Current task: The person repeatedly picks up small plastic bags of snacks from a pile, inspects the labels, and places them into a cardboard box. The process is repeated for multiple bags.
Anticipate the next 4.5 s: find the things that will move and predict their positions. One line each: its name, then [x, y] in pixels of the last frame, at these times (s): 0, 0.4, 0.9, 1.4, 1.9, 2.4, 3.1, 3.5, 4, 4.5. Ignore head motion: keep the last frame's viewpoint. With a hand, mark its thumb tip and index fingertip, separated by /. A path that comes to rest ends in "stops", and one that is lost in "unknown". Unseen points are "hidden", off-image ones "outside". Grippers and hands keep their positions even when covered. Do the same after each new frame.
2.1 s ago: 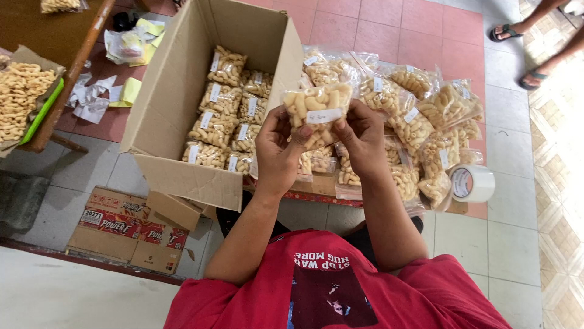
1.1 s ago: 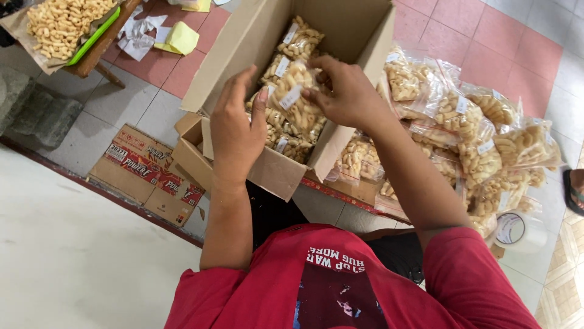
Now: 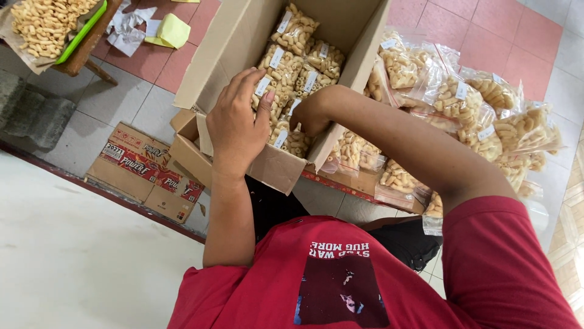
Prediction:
labeled clear bag of snacks: [296, 110] [308, 114] stops
labeled clear bag of snacks: [399, 180] [399, 180] [399, 180] [399, 180] [406, 168] [409, 168] [425, 184] [422, 183] [409, 185] [473, 165]
left hand: [269, 89]/[264, 70] [296, 96]/[297, 77] [434, 162]/[439, 141] [400, 211]/[408, 191] [387, 210]/[392, 195] [392, 197]/[391, 194] [426, 182]/[418, 173] [424, 173]/[420, 173] [411, 184]/[408, 174] [495, 176]/[489, 168]
right hand: [308, 131]/[293, 129] [312, 99]/[300, 87] [461, 139]/[454, 126] [430, 186]/[427, 175] [405, 196]/[405, 185] [409, 200]/[407, 189] [444, 185]/[444, 187] [439, 182]/[441, 182] [422, 188]/[425, 183] [491, 156]/[484, 155]

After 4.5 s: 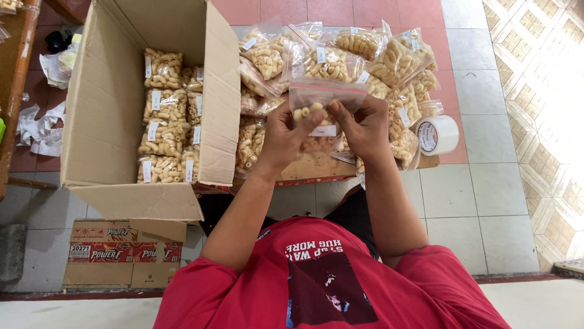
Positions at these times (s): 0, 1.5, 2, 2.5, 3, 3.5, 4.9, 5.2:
left hand: [329, 117]/[325, 112] [322, 121]/[314, 100] [313, 111]/[285, 75] [322, 120]/[304, 91] [325, 123]/[305, 90] [318, 114]/[302, 87] [327, 116]/[312, 95] [323, 114]/[312, 99]
right hand: [329, 101]/[327, 102] [318, 116]/[316, 97] [319, 123]/[331, 83] [324, 121]/[330, 92] [319, 126]/[332, 89] [328, 117]/[329, 94] [326, 118]/[336, 93] [332, 112]/[331, 105]

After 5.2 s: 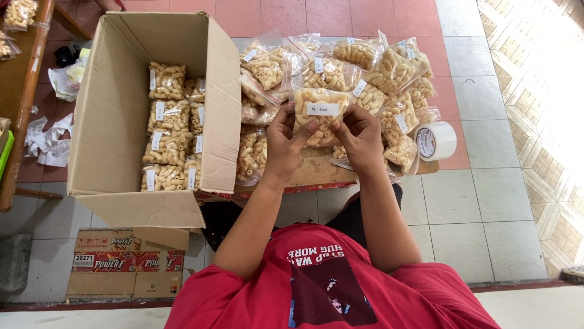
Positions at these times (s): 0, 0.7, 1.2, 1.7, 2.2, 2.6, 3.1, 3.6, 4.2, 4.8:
labeled clear bag of snacks: [320, 114] [321, 110] [322, 110] [323, 109] [310, 106] [276, 104] [204, 109] [136, 115] [164, 120] [191, 139]
left hand: [320, 122]/[310, 108] [318, 119]/[303, 95] [315, 118]/[299, 96] [318, 114]/[305, 102] [307, 112]/[297, 91] [275, 114]/[261, 90] [200, 121]/[155, 95] [117, 129]/[98, 117] [113, 128]/[102, 117] [147, 138]/[141, 120]
right hand: [329, 120]/[329, 113] [327, 116]/[329, 105] [325, 120]/[331, 100] [332, 109]/[336, 92] [314, 116]/[318, 91] [289, 110]/[291, 87] [224, 107]/[221, 82] [149, 107]/[145, 82] [164, 112]/[151, 91] [192, 117]/[184, 114]

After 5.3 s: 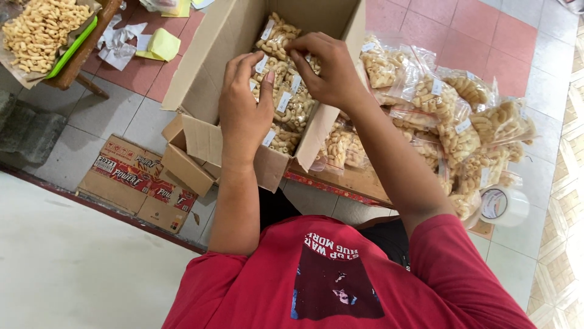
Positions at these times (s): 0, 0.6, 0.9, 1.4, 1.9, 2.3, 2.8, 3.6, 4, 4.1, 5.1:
labeled clear bag of snacks: [434, 96] [434, 96] [434, 96] [424, 100] [410, 144] [385, 168] [408, 167] [414, 160] [413, 160] [415, 160] [421, 165]
left hand: [269, 72]/[262, 54] [425, 117]/[422, 89] [458, 140]/[455, 114] [433, 129]/[411, 117] [414, 167]/[412, 151] [382, 175]/[384, 161] [409, 165]/[409, 161] [418, 169]/[419, 159] [415, 159]/[416, 152] [415, 155]/[417, 155] [420, 177]/[420, 158]
right hand: [290, 53]/[285, 49] [422, 97]/[415, 96] [467, 117]/[475, 103] [425, 129]/[448, 100] [412, 162]/[434, 140] [396, 174]/[401, 169] [416, 168]/[416, 167] [438, 160]/[427, 174] [434, 162]/[425, 163] [437, 162]/[427, 168] [442, 164]/[446, 156]

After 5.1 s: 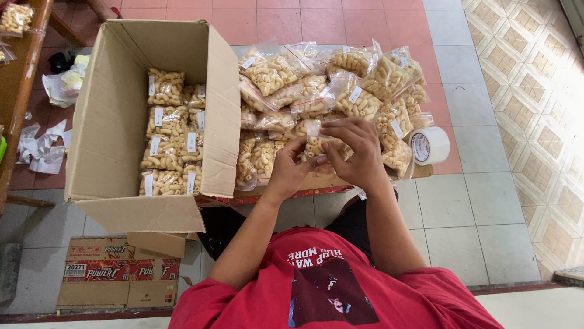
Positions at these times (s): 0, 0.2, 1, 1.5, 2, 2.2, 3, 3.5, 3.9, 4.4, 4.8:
labeled clear bag of snacks: [321, 146] [321, 147] [317, 144] [317, 138] [319, 136] [319, 136] [322, 135] [319, 134] [322, 133] [322, 137] [319, 131]
left hand: [325, 158]/[320, 140] [321, 156]/[314, 136] [308, 145]/[287, 123] [316, 149]/[301, 129] [323, 147]/[310, 122] [321, 144]/[310, 126] [326, 147]/[316, 126] [314, 134]/[310, 121] [325, 141]/[315, 125] [331, 152]/[315, 128] [321, 144]/[307, 120]
right hand: [322, 141]/[320, 133] [323, 143]/[319, 131] [312, 167]/[325, 130] [318, 155]/[326, 128] [328, 142]/[333, 124] [327, 143]/[330, 125] [328, 141]/[328, 132] [328, 140]/[328, 122] [330, 138]/[331, 125] [336, 135]/[334, 127] [324, 140]/[328, 124]

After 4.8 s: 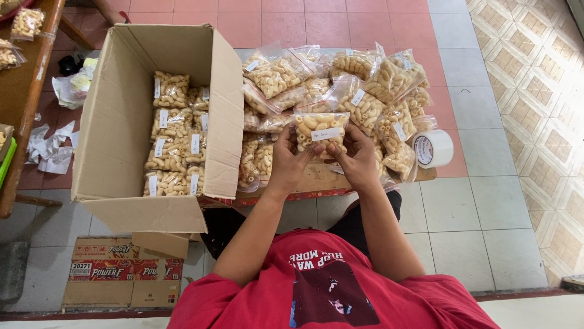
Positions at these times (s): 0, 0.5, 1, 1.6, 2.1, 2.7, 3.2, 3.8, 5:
right hand: [326, 142]/[331, 126] [329, 141]/[333, 129] [330, 142]/[333, 130] [328, 142]/[336, 128] [322, 145]/[328, 130] [325, 142]/[329, 127] [324, 141]/[331, 130] [333, 139]/[335, 132] [334, 133]/[334, 127]

